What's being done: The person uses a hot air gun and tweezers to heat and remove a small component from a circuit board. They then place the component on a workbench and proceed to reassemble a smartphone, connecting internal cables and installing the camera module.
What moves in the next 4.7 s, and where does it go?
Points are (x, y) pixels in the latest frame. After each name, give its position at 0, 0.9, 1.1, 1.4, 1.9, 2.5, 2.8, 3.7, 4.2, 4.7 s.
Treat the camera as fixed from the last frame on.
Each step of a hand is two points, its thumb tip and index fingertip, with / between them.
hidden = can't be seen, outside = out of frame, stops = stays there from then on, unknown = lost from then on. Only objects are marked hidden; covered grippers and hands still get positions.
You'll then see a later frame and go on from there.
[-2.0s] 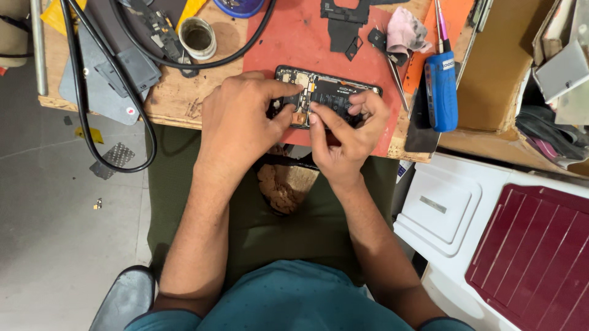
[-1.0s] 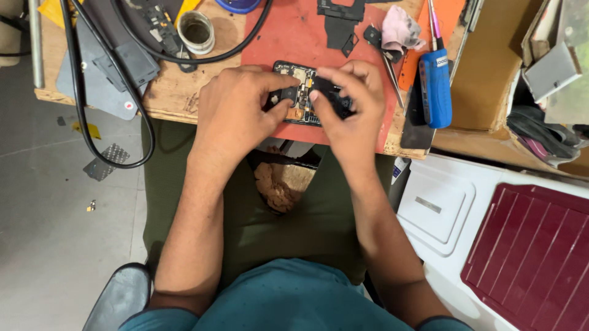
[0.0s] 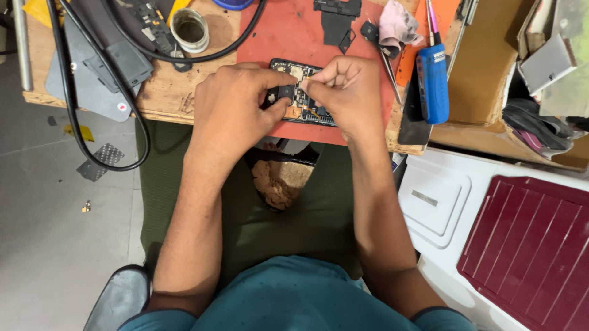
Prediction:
metal tweezers: (390, 74) (390, 74) (391, 72) (442, 89) (421, 107) (355, 119) (351, 119) (347, 117) (349, 115) (356, 115)
right hand: (305, 82)/(312, 85) (383, 71)/(388, 71) (394, 85)/(401, 85) (439, 88)/(448, 83) (400, 99)/(405, 93) (316, 103)/(320, 98) (313, 101)/(318, 100) (312, 101)/(315, 100) (312, 102)/(316, 103) (320, 105)/(320, 105)

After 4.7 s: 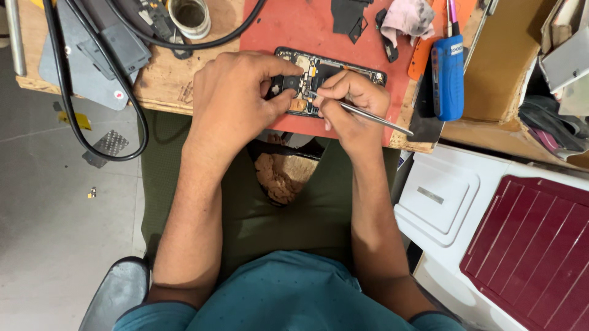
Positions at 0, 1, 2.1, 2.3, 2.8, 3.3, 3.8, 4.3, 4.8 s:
right hand: (325, 97)/(325, 98) (319, 96)/(325, 99) (317, 90)/(323, 93) (318, 90)/(322, 92) (319, 87)/(322, 89) (319, 88)/(323, 90) (322, 85)/(325, 87) (322, 83)/(326, 85) (325, 92)/(329, 96)

